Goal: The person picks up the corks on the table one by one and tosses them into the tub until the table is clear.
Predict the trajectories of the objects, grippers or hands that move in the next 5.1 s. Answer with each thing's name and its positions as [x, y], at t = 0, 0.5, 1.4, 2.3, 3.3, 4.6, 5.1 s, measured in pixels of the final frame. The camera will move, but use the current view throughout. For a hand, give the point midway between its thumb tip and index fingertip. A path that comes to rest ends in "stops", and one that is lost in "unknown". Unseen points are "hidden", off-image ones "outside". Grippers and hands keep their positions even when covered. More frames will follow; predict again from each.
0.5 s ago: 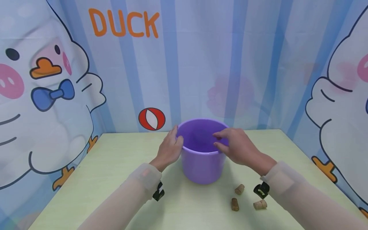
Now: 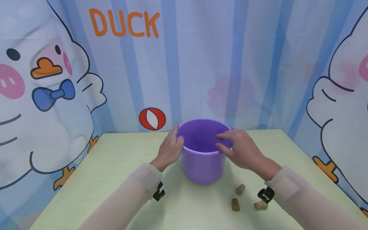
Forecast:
right hand: [214, 140] [218, 139] [225, 142] [231, 151] [231, 165] [233, 179] [233, 182]

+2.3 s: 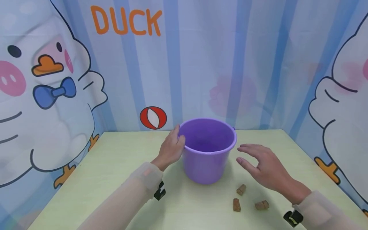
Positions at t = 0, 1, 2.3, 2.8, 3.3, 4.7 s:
light tan cork: [241, 190] [241, 190] [241, 190] [243, 188] [243, 188] [241, 177]
right hand: [232, 151] [232, 165] [234, 179] [235, 182] [236, 185] [234, 175]

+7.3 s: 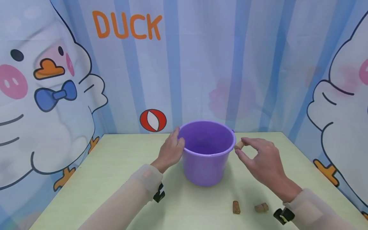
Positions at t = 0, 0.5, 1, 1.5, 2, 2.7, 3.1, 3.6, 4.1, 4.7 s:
light tan cork: [239, 146] [235, 141] [228, 137] [222, 136] [218, 141] hidden hidden hidden hidden hidden
right hand: [234, 143] [229, 139] [223, 135] [217, 136] [214, 141] [216, 139] [218, 139] [223, 140] [227, 144] [228, 151]

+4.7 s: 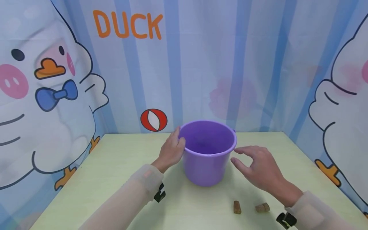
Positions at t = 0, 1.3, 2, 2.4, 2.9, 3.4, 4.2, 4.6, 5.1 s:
dark brown cork: [237, 207] [237, 207] [237, 207] [237, 207] [237, 207] [237, 207] [236, 206] [236, 203] [234, 192]
right hand: [229, 151] [226, 174] [227, 185] [227, 190] [229, 197] [230, 202] [231, 202] [232, 197] [229, 189]

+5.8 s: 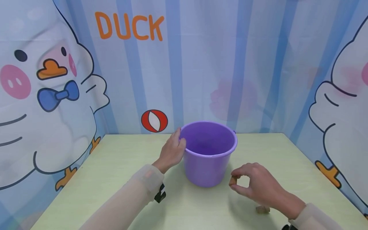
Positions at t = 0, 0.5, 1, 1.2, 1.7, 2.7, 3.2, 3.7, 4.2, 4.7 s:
dark brown cork: [233, 181] [233, 172] [232, 164] [232, 161] [231, 155] [227, 143] [223, 140] [219, 143] hidden hidden
right hand: [227, 179] [227, 170] [227, 163] [227, 159] [227, 152] [223, 141] [219, 140] [214, 143] [216, 142] [219, 142]

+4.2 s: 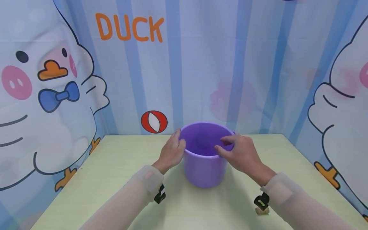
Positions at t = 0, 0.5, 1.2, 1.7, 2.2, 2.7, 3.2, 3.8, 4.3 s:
right hand: [216, 142] [219, 143] [227, 143] [232, 147] [231, 156] [233, 163] [234, 173] [238, 185] [244, 192]

